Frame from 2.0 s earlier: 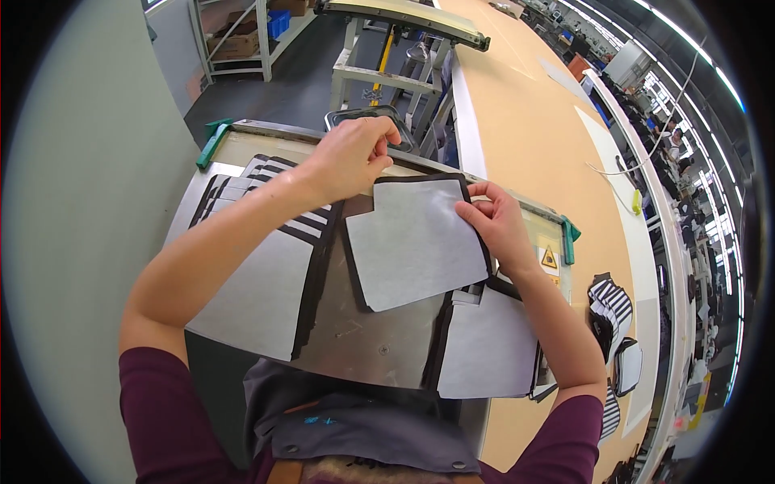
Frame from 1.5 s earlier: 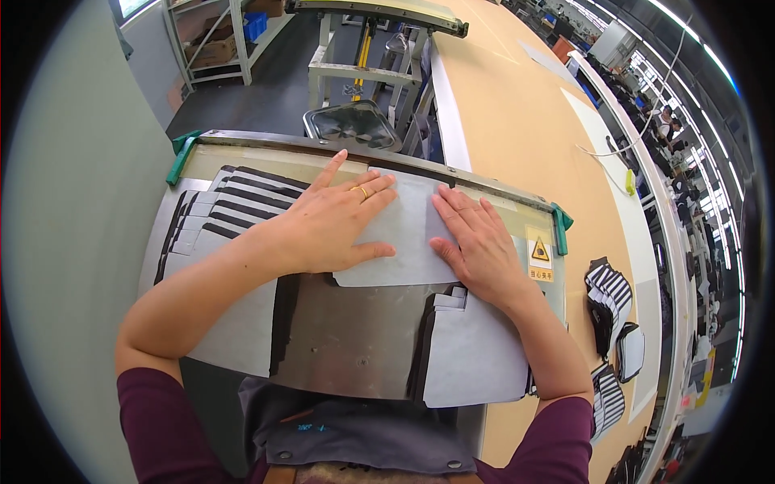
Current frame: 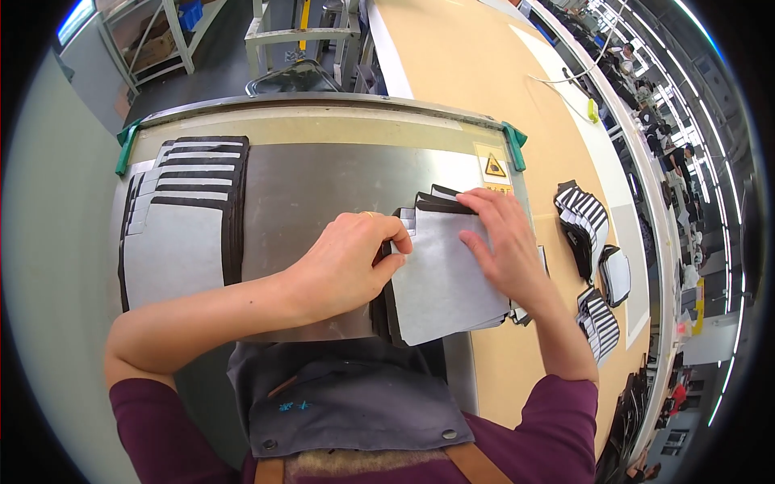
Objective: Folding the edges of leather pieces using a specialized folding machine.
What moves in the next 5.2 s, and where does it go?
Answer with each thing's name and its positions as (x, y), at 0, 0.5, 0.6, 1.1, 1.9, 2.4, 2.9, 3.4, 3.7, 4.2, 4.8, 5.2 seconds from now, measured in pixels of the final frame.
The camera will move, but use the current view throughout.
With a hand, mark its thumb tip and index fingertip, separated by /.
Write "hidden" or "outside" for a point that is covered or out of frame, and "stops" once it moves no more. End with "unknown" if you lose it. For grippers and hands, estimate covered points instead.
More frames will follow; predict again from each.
grey leather piece with black edges: (179, 252) (179, 252) (165, 285) (235, 222) (330, 163) (323, 167) (443, 185) (440, 276) (442, 282) stops
grey leather piece with a dark spot: hidden hidden hidden hidden (177, 264) (177, 264) (177, 264) (177, 264) (177, 264) (175, 268) (329, 165) (331, 161)
left hand: (401, 260)/(398, 252) (207, 208)/(201, 184) (202, 227)/(198, 202) (298, 149)/(294, 129) (325, 175)/(314, 126) (302, 153)/(276, 135) (405, 137)/(413, 123) (353, 250)/(352, 229) (207, 198)/(205, 183) (205, 212)/(197, 193) (332, 185)/(329, 130) (328, 181)/(318, 121)
right hand: (468, 236)/(462, 198) (443, 253)/(430, 200) (430, 230)/(416, 180) (314, 191)/(310, 144) (364, 172)/(364, 124) (364, 175)/(365, 129) (491, 96)/(486, 100) (429, 242)/(420, 187) (429, 220)/(423, 162) (320, 224)/(298, 173) (374, 150)/(375, 106) (365, 173)/(368, 123)

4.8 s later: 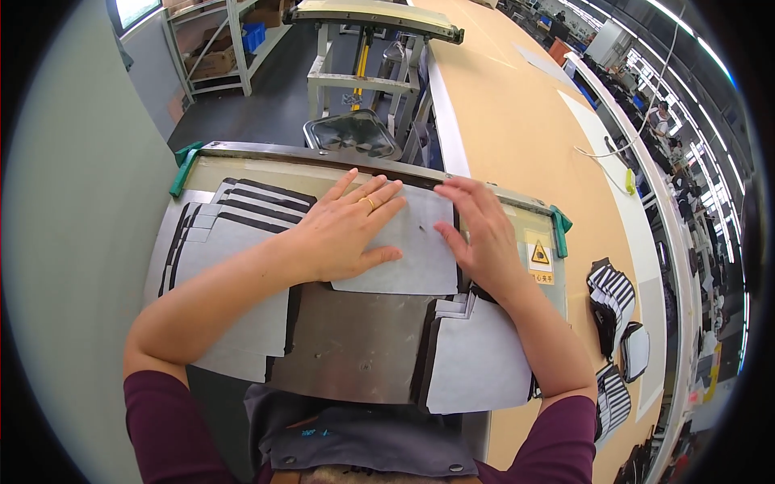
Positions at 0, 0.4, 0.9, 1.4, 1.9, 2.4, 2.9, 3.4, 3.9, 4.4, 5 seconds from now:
grey leather piece with a dark spot: (400, 240) (401, 235) (396, 238) (411, 244) (523, 347) (491, 368) hidden hidden hidden hidden hidden
stack of grey leather pieces: (476, 353) (476, 353) (476, 353) (476, 353) (476, 353) (473, 352) (620, 329) (611, 300) stops
grey leather piece with black edges: (240, 302) (240, 302) (240, 302) (240, 302) (240, 302) (240, 302) (240, 302) (240, 302) (230, 300) (394, 240) (403, 237)
left hand: (394, 253)/(399, 199) (390, 249)/(389, 187) (380, 229)/(362, 188) (368, 217)/(352, 189) (467, 314)/(461, 286) (444, 331)/(451, 284) (358, 291)/(376, 259) (251, 268)/(250, 234) (256, 235)/(254, 221) (389, 246)/(395, 200) (389, 250)/(393, 192)
right hand: (439, 226)/(445, 183) (426, 246)/(435, 197) (424, 250)/(435, 204) (431, 213)/(439, 171) (548, 270)/(545, 262) (487, 319)/(505, 286) (628, 334)/(639, 315) (578, 343)/(590, 320) (373, 283)/(360, 237) (441, 200)/(465, 148) (425, 245)/(438, 199)

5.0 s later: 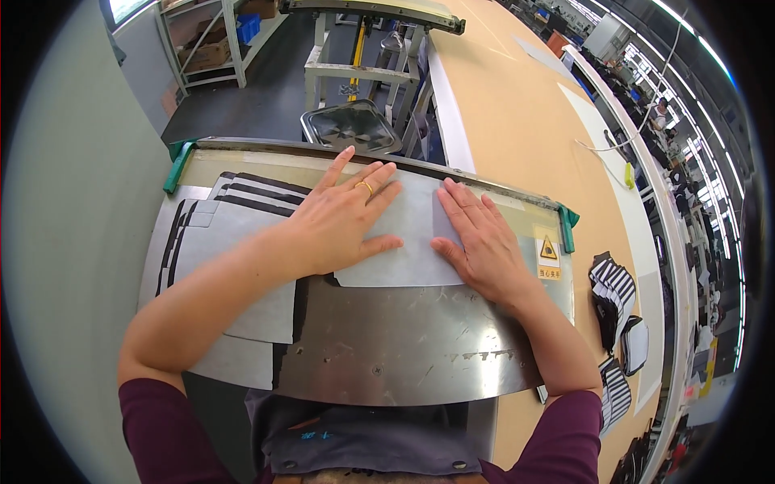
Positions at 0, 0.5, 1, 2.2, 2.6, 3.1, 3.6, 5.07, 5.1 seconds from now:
grey leather piece with black edges: (409, 232) (404, 235) (483, 335) (484, 349) (484, 349) (484, 349) (484, 349) hidden hidden
grey leather piece with black edges: (248, 288) (248, 288) (248, 281) (404, 231) (407, 232) (403, 228) (512, 251) (470, 317) (470, 317)
left hand: (396, 246)/(399, 186) (383, 222)/(358, 188) (279, 230)/(280, 203) (398, 247)/(390, 184) (398, 248)/(391, 184) (390, 187)/(378, 174) (464, 220)/(472, 204) (425, 369)/(442, 297) (425, 369)/(441, 296)
right hand: (432, 241)/(445, 193) (432, 243)/(444, 195) (467, 340)/(463, 270) (431, 238)/(435, 189) (433, 242)/(439, 197) (442, 198)/(454, 159) (552, 205)/(553, 195) (497, 270)/(502, 257) (498, 272)/(504, 258)

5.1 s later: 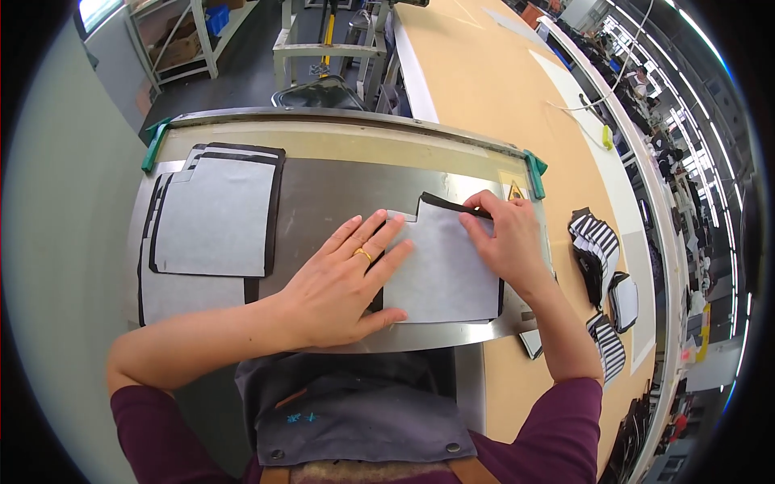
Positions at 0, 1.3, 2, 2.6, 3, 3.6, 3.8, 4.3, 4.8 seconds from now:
grey leather piece with black edges: (441, 264) (442, 293) (442, 293) (442, 293) (442, 293) (442, 293) (442, 293) hidden hidden
grey leather piece with black edges: (216, 218) (226, 225) (360, 201) (374, 189) (372, 184) (373, 187) (369, 189) (461, 256) (444, 293)
grey leather piece with black edges: hidden hidden (222, 177) (222, 177) (222, 177) (222, 177) (222, 177) (222, 177) (251, 206)
left hand: (399, 318)/(407, 241) (239, 177)/(233, 165) (364, 124)/(367, 113) (359, 204)/(372, 155) (361, 188)/(359, 140) (354, 192)/(345, 149) (343, 183)/(324, 153) (402, 238)/(398, 175) (297, 162)/(293, 154)
right hand: (466, 218)/(471, 205) (430, 264)/(426, 214) (405, 152)/(385, 137) (402, 196)/(402, 153) (394, 192)/(406, 146) (390, 195)/(406, 148) (391, 200)/(407, 150) (487, 192)/(488, 191) (411, 240)/(413, 176)

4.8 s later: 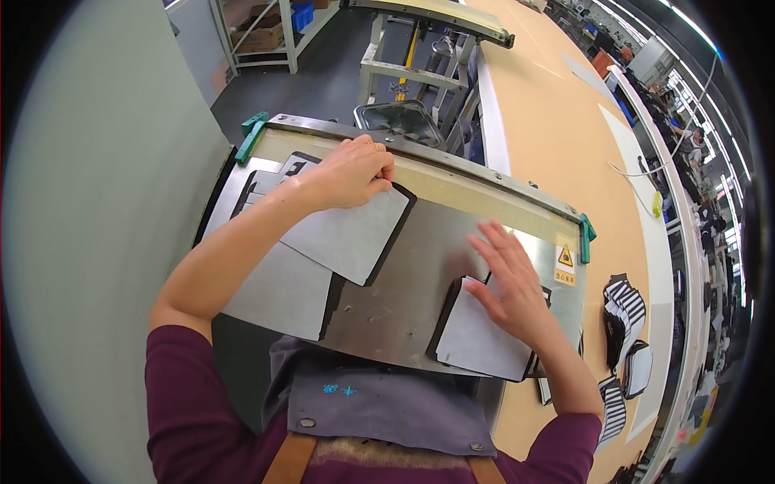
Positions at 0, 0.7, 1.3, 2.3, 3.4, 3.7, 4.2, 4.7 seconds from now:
grey leather piece with black edges: (349, 225) (428, 216) (423, 211) (440, 219) (478, 305) (562, 348) (477, 339) (498, 331)
grey leather piece with black edges: hidden (289, 281) (289, 281) (289, 281) (289, 281) (289, 281) (295, 272) (437, 245)
left hand: (383, 188)/(381, 179) (441, 238)/(429, 178) (431, 233)/(423, 177) (421, 225)/(413, 173) (321, 235)/(324, 217) (314, 229)/(314, 216) (327, 214)/(324, 205) (460, 204)/(464, 179)
right hand: (471, 280)/(484, 225) (452, 238)/(457, 194) (466, 229)/(476, 192) (470, 229)/(476, 193) (516, 286)/(517, 266) (586, 291)/(578, 284) (474, 322)/(479, 268) (509, 268)/(520, 221)

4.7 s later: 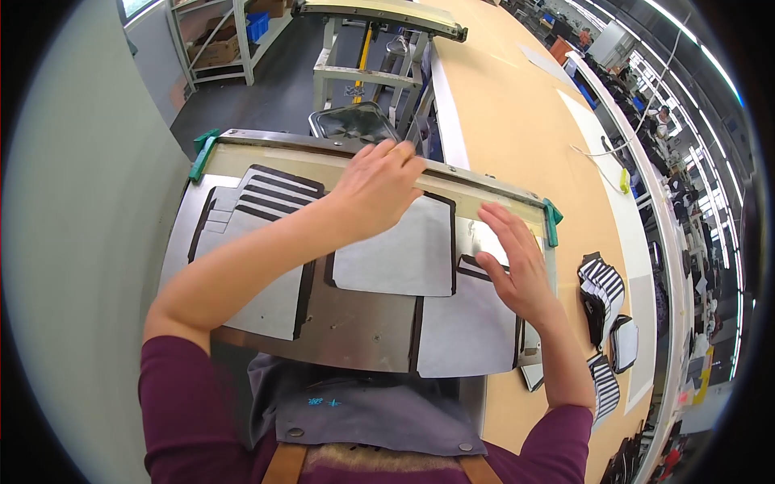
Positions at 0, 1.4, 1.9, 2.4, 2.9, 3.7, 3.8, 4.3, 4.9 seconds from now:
grey leather piece with black edges: (395, 244) (404, 219) (464, 334) (463, 333) (463, 333) (463, 333) (463, 333) hidden hidden
grey leather piece with black edges: (259, 290) (259, 290) (259, 290) (338, 257) (403, 227) (400, 221) (411, 217) (464, 335) (469, 321)
left hand: (416, 200)/(419, 174) (398, 198)/(392, 182) (286, 235)/(289, 222) (371, 203)/(368, 194) (396, 242)/(390, 189) (369, 198)/(364, 186) (404, 189)/(398, 172) (423, 321)/(426, 304) (426, 323)/(436, 280)
right hand: (474, 260)/(481, 211) (440, 195)/(453, 159) (499, 291)/(501, 279) (436, 243)/(436, 192) (435, 231)/(440, 191) (425, 212)/(436, 168) (447, 188)/(455, 164) (484, 300)/(492, 285) (500, 288)/(503, 265)

